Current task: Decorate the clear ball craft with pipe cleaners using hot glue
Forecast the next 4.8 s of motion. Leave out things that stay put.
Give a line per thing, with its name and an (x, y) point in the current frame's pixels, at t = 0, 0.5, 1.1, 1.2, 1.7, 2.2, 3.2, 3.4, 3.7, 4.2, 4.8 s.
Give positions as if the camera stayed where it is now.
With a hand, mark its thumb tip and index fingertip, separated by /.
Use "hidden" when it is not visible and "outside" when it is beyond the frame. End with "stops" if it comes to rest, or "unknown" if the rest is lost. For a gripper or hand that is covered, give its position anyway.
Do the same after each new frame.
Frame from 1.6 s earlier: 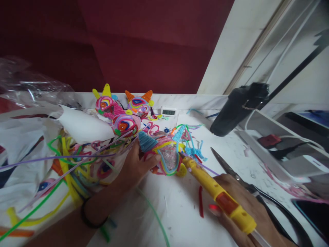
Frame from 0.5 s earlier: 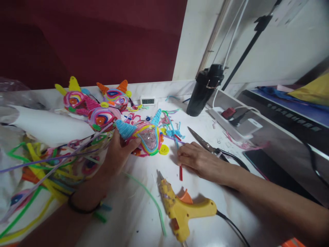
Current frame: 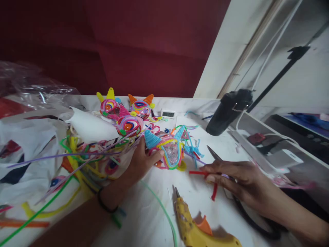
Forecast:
short red pipe cleaner: (210, 176) (173, 149) (166, 152) (166, 152) (166, 152) (166, 155) (168, 159) stops
right hand: (210, 175)/(204, 177) (184, 160)/(179, 159) (176, 162)/(173, 163) (176, 162)/(172, 161) (176, 161)/(170, 158) (174, 162)/(170, 161) (176, 172)/(172, 170) (177, 174)/(174, 174) (178, 174)/(175, 176) (178, 175)/(175, 174) (177, 173)/(172, 171)

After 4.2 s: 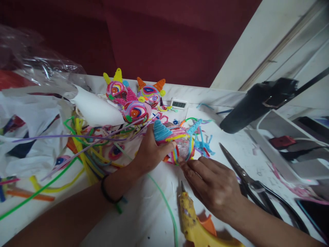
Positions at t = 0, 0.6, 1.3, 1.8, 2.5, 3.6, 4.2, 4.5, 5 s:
short red pipe cleaner: (178, 154) (177, 154) (175, 154) (176, 156) (182, 161) (176, 155) (175, 154) (180, 156) (178, 154)
left hand: (173, 142)/(167, 127) (172, 143)/(175, 140) (169, 145)/(177, 146) unknown
right hand: (187, 171)/(182, 170) (186, 169)/(180, 166) (186, 166)/(178, 162) (186, 168)/(179, 163) (191, 166)/(186, 167) (187, 159)/(180, 163) (186, 157)/(178, 161) (189, 156)/(184, 156) (188, 151)/(186, 151)

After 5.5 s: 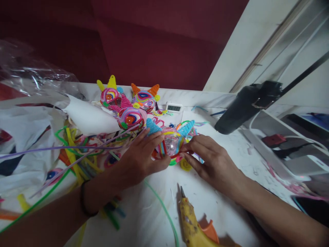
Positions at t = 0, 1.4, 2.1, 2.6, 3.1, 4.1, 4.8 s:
short red pipe cleaner: (175, 156) (170, 154) (167, 153) (174, 150) (176, 146) stops
right hand: (184, 153)/(182, 154) (176, 143)/(178, 148) (177, 139)/(177, 140) (182, 138)/(178, 139) (185, 138)/(183, 132) (183, 151)/(177, 139) (183, 152)/(177, 141)

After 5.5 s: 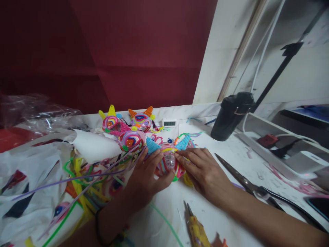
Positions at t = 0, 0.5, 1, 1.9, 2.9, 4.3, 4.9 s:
short red pipe cleaner: (176, 165) (177, 166) (173, 169) (173, 174) stops
left hand: (164, 171)/(173, 171) (165, 174)/(175, 173) (163, 174)/(171, 170) (162, 172)/(168, 164) (162, 174)/(169, 170) stops
right hand: (183, 168)/(175, 158) (179, 168)/(176, 161) (176, 164)/(173, 159) (177, 163)/(176, 160) (177, 165)/(175, 163) (177, 165)/(177, 165) (177, 165)/(176, 166)

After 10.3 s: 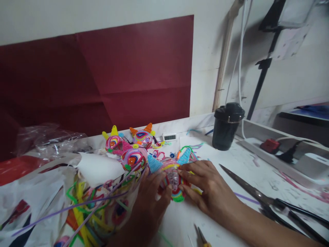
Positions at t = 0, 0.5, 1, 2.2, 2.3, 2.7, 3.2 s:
short red pipe cleaner: (177, 191) (179, 192) (179, 191) (178, 189) (178, 189) (179, 191) (186, 191)
right hand: (182, 183)/(180, 182) (183, 184)/(178, 177) (183, 184)/(180, 172) (184, 182)/(180, 168) (184, 183)/(180, 168) (186, 180)/(182, 164) (218, 196)/(212, 191)

